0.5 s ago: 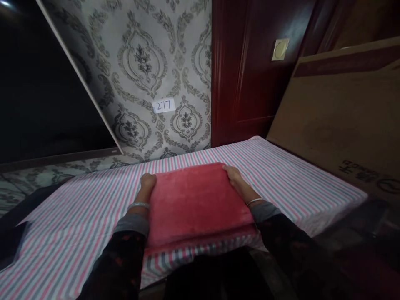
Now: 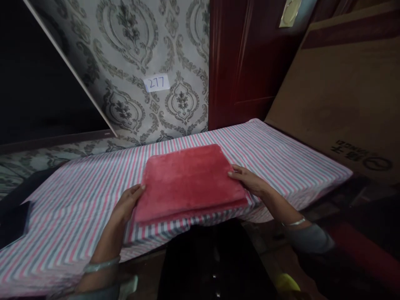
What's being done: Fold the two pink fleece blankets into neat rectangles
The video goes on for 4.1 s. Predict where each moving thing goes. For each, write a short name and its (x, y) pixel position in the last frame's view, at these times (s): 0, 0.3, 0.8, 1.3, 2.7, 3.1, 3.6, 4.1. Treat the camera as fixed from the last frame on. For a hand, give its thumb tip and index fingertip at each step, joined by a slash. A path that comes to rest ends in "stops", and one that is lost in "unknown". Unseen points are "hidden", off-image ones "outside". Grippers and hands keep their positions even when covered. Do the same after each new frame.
left hand: (149, 186)/(148, 189) (148, 211)/(149, 209) (147, 221)/(146, 211) (132, 217)/(133, 205) (176, 162)/(171, 151) (172, 162)/(167, 158) (154, 162)/(151, 161) (195, 168)/(191, 158)
right hand: (227, 174)/(223, 170) (237, 194)/(235, 177) (239, 195)/(238, 180) (247, 188)/(246, 175) (195, 150)/(196, 139) (196, 159)/(196, 152) stops

